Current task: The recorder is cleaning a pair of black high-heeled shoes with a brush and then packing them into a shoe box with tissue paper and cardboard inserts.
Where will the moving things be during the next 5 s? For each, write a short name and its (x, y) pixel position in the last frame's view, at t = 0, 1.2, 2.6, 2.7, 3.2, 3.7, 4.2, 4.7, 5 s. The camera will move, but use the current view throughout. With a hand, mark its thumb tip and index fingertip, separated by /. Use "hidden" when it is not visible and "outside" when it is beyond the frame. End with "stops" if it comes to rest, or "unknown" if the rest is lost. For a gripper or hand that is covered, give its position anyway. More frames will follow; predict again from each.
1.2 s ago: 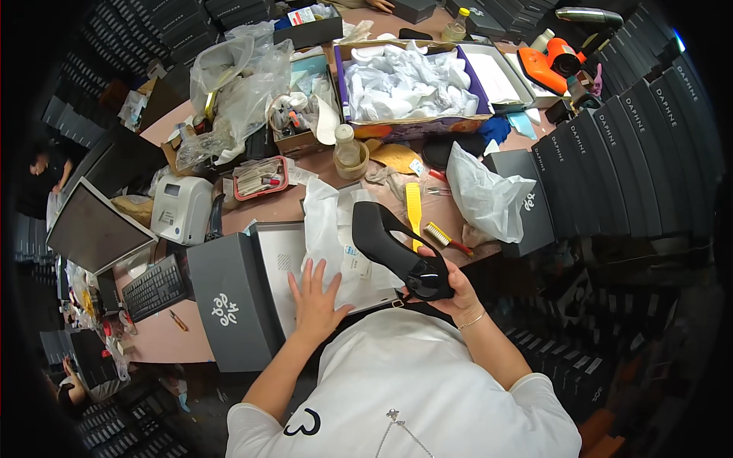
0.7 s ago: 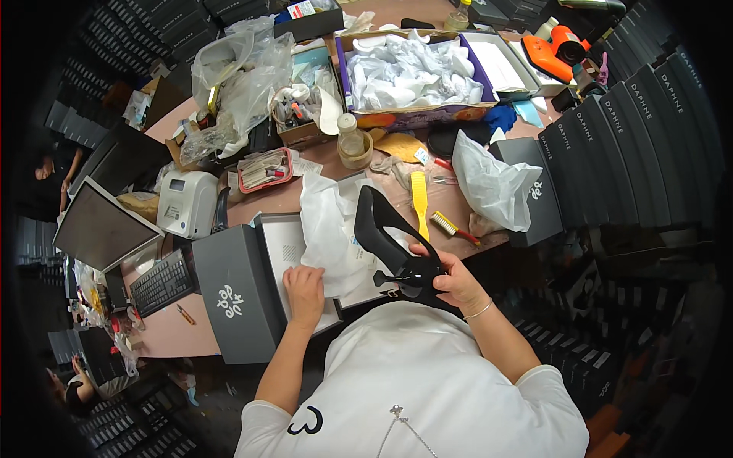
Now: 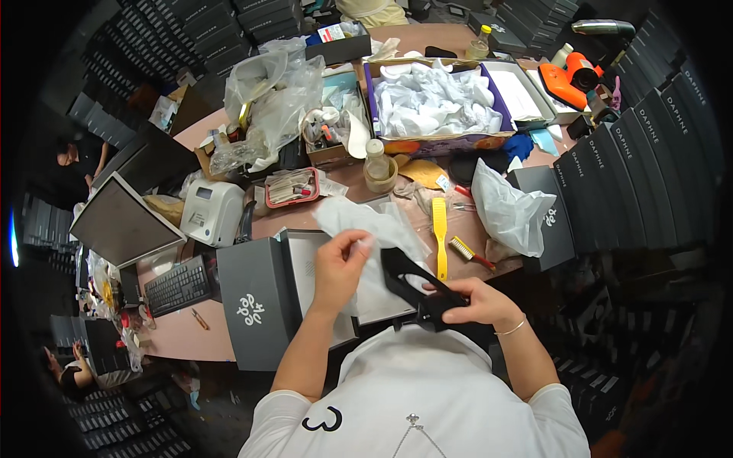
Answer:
black high-heeled shoe: (419, 289) (440, 256) (452, 201) (427, 202) (450, 220) (361, 271) hidden hidden hidden
white translucent shoe bag: (361, 238) (443, 241) (455, 190) (429, 192) (436, 225) (359, 271) (378, 274) (378, 274) (368, 259)
white tissue paper: (376, 292) (376, 292) (376, 292) (376, 292) (350, 260) (307, 275) (348, 260) (331, 265) (327, 266)
ribbed white foam sheet: hidden (394, 236) (394, 236) (394, 236) (394, 236) (394, 236) (395, 249) (427, 240) (415, 239)
left hand: (366, 242)/(367, 236) (432, 314)/(447, 303) (449, 233)/(444, 220) (439, 240)/(406, 213) (348, 275)/(336, 265) (340, 301)/(342, 300) (350, 289)/(352, 284) (341, 297)/(342, 289) (331, 296)/(333, 290)
right hand: (447, 318)/(428, 288) (448, 266)/(447, 246) (510, 265)/(489, 264) (500, 254)/(488, 246) (433, 264)/(419, 228) (374, 304)/(381, 280) (422, 301)/(417, 279) (453, 279)/(449, 271) (370, 298)/(374, 261)

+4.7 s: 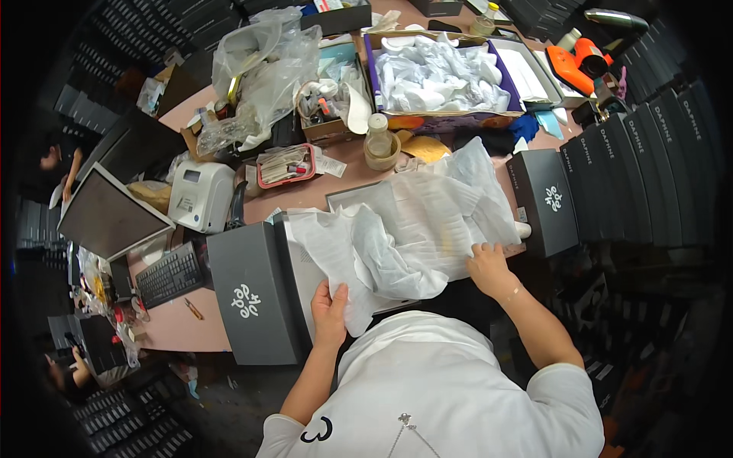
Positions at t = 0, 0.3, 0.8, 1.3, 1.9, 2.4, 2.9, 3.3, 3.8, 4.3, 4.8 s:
white translucent shoe bag: (384, 258) (369, 242) (351, 247) hidden hidden hidden hidden hidden hidden hidden hidden
shoe wrapped in white bag: (479, 183) (479, 183) (479, 183) (479, 183) (534, 168) (447, 237) (345, 300) (358, 235) (298, 268) hidden hidden
white tissue paper: (332, 252) (327, 252) (311, 249) (357, 229) (352, 233) (356, 218) (356, 218) hidden hidden hidden hidden
ribbed white foam sheet: (435, 223) (429, 226) (429, 226) (442, 230) (426, 231) (426, 231) (426, 231) (426, 231) (418, 228) (370, 232) hidden
grey shoe box lid: (301, 275) (301, 275) (301, 275) (301, 275) (301, 275) (301, 275) (301, 275) (301, 275) (301, 275) (305, 277) (370, 253)
left hand: (342, 284)/(342, 275) (332, 283)/(333, 277) (339, 280)/(338, 275) (386, 271)/(379, 243) (383, 265)/(381, 242) (370, 232)/(389, 221) (311, 296)/(302, 248) (386, 234)/(371, 226) (385, 282)/(366, 252) (392, 299)/(378, 277) (327, 288)/(320, 275)
right hand: (458, 263)/(454, 255) (371, 282)/(375, 243) (367, 285)/(363, 250) (422, 301)/(420, 299) (493, 214)/(497, 195) (361, 299)/(353, 288) (405, 298)/(393, 261) (378, 266)/(389, 236) (416, 267)/(412, 249) (291, 272)/(295, 265) (391, 244)/(401, 226)

